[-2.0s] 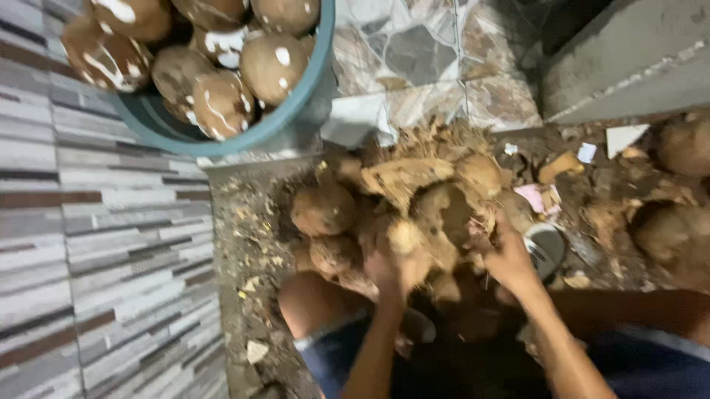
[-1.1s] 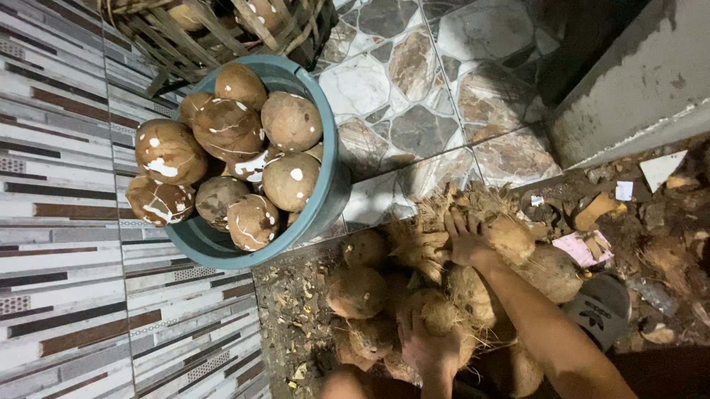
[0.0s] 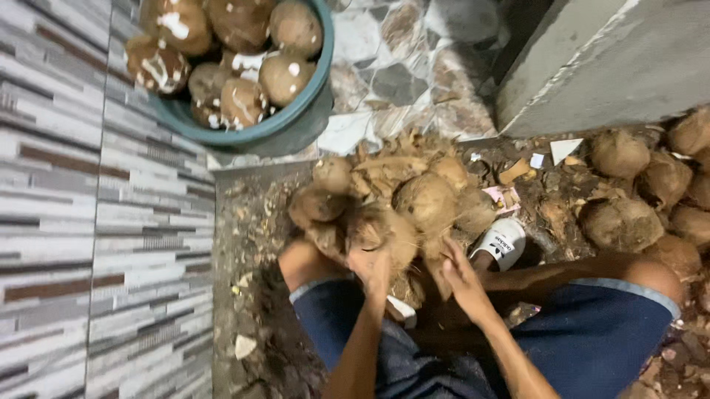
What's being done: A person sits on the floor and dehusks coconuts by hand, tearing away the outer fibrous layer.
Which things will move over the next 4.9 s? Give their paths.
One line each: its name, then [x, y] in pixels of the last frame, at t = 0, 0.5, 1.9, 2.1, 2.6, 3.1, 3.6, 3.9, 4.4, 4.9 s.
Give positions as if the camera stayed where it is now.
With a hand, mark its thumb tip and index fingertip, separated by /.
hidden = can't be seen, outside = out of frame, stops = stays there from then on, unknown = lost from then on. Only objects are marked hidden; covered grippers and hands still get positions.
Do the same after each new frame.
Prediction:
fibrous brown coconut: [384, 238] [460, 292] [442, 302] [442, 296] [452, 288] [451, 321] [454, 328] [456, 328] [453, 327] [435, 340]
left hand: [394, 226]/[359, 225] [387, 274]/[376, 266] [406, 274]/[433, 268] [401, 273]/[430, 264] [414, 295]/[428, 270] [440, 306]/[450, 305] [394, 353]/[454, 317] [400, 351]/[444, 310] [441, 317]/[456, 312] [423, 333]/[437, 297]
right hand: [445, 265]/[447, 241] [492, 258]/[465, 261] [503, 336]/[469, 329] [474, 366]/[477, 296] [474, 334]/[483, 315] [468, 360]/[471, 361] [490, 354]/[495, 380] [496, 345]/[468, 354] [497, 377]/[497, 378] [699, 287]/[688, 277]

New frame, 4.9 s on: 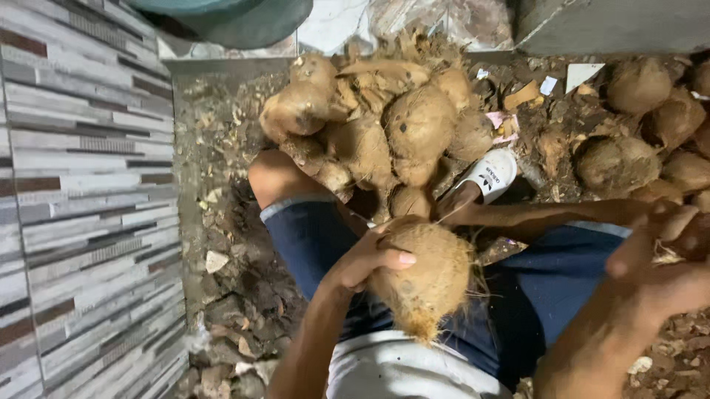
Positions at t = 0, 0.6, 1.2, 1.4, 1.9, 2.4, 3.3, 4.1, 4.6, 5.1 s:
fibrous brown coconut: [422, 272] [367, 175] [374, 149] [374, 152] [376, 146] [374, 146] [373, 149] [419, 209] [415, 253] [424, 255]
small wad of husk fibre: [667, 250] [532, 239] [467, 160] [455, 119] [445, 34] hidden hidden hidden hidden hidden
left hand: [411, 265]/[428, 227] [385, 161]/[366, 143] [385, 123]/[364, 122] [378, 131]/[363, 131] [375, 132]/[368, 124] [371, 139]/[365, 123] [371, 131]/[361, 126] [323, 177]/[373, 172] [368, 227]/[399, 223] [346, 254]/[399, 215]
right hand: outside [598, 200]/[561, 242] [487, 128]/[473, 147] [482, 91]/[460, 112] [452, 28]/[449, 21] [355, 101]/[380, 60] [392, 161]/[419, 148] [471, 226]/[477, 253] [476, 267]/[476, 251] [450, 262]/[458, 218]

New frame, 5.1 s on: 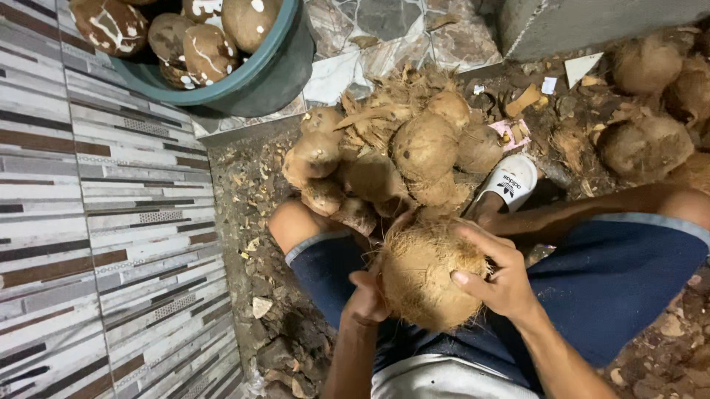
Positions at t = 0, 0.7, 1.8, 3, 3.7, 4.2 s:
fibrous brown coconut: [432, 274] [435, 276] [431, 267] [372, 194] [377, 180] [377, 176]
small wad of husk fibre: hidden hidden [473, 234] [481, 208] [431, 159] [425, 70]
left hand: [355, 284]/[406, 239] [412, 298]/[407, 234] [406, 287]/[412, 227] [370, 184]/[346, 184] [377, 172]/[353, 179] [376, 169]/[355, 172]
right hand: [456, 276]/[458, 233] [493, 236]/[485, 262] [488, 236]/[474, 238] [466, 204]/[468, 210] [430, 149]/[427, 142] [428, 74]/[424, 70]

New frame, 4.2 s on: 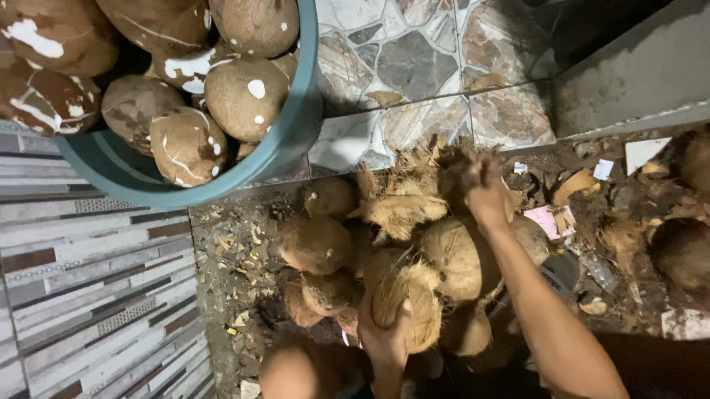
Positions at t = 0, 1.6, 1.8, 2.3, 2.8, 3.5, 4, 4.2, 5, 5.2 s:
fibrous brown coconut: [406, 307] [405, 308] [407, 363] outside outside outside outside outside outside outside
left hand: [406, 305]/[375, 289] [409, 305]/[375, 291] [412, 356]/[373, 326] outside outside outside outside outside outside outside
right hand: [478, 177]/[473, 167] [428, 347]/[442, 319] outside/[459, 371] outside outside outside outside outside outside outside

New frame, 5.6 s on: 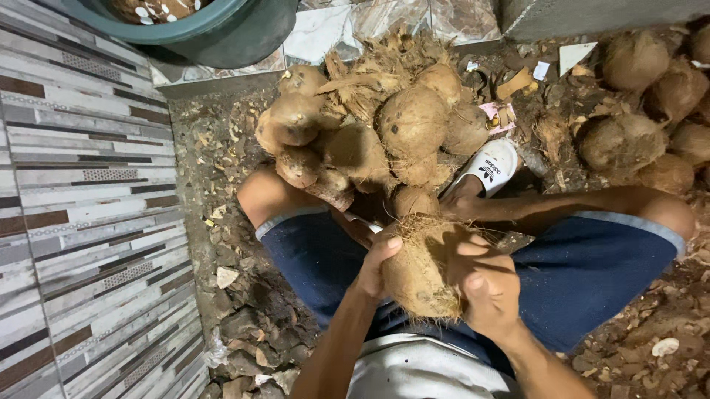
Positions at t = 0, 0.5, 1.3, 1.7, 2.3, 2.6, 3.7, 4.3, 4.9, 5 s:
fibrous brown coconut: [426, 269] [425, 266] [428, 269] [430, 270] [430, 271] [432, 266] [428, 260] [424, 244] [425, 230] [425, 228]
thick tuft of coconut husk: hidden hidden hidden [466, 302] [454, 297] [468, 299] [484, 266] [527, 225] [474, 251] [460, 270]
left hand: [399, 248]/[425, 230] [397, 243]/[422, 228] [392, 299]/[397, 242] [399, 249]/[415, 237] [392, 281]/[405, 244] [390, 299]/[401, 243] [386, 225]/[416, 219] [376, 209]/[428, 206] [431, 244]/[397, 203] [431, 238]/[396, 201]
right hand: [476, 281]/[467, 304] [484, 273]/[452, 278] [484, 277]/[455, 295] [541, 270]/[505, 317] [493, 282]/[469, 308] [539, 264]/[502, 305] [586, 219]/[541, 271] [546, 234]/[502, 257] [482, 260]/[458, 266] [475, 276]/[452, 267]

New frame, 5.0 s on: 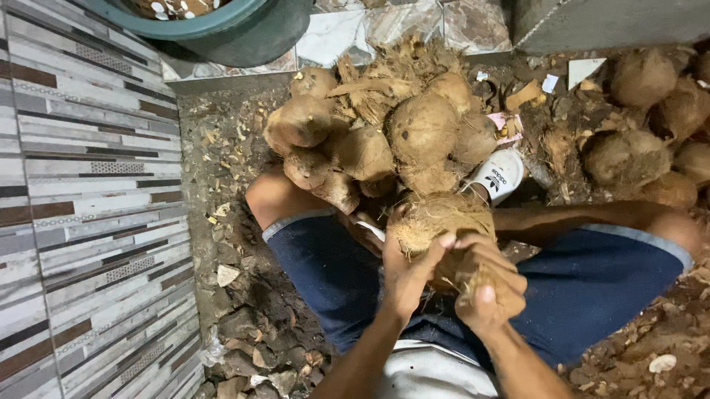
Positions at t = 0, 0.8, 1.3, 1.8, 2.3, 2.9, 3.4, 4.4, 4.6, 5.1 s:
fibrous brown coconut: [440, 238] [366, 179] [364, 157] [367, 156] [370, 151] [371, 159] [370, 155] [399, 184] [425, 216] [421, 255]
thick tuft of coconut husk: [475, 283] [535, 243] [471, 196] [428, 123] [423, 48] hidden hidden hidden hidden hidden
left hand: [447, 249]/[411, 211] [367, 170]/[349, 156] [388, 155]/[353, 145] [380, 162]/[355, 139] [377, 153]/[353, 132] [380, 166]/[355, 142] [379, 164]/[355, 139] [414, 205]/[385, 169] [347, 234]/[365, 201] [369, 245]/[403, 227]
right hand: [491, 289]/[466, 279] [545, 246]/[521, 258] [471, 204]/[453, 186] [421, 139]/[428, 119] [429, 63]/[426, 62] [379, 105]/[407, 65] [374, 72]/[399, 32] [435, 179]/[421, 175] [470, 217]/[447, 206] [478, 272]/[467, 233]

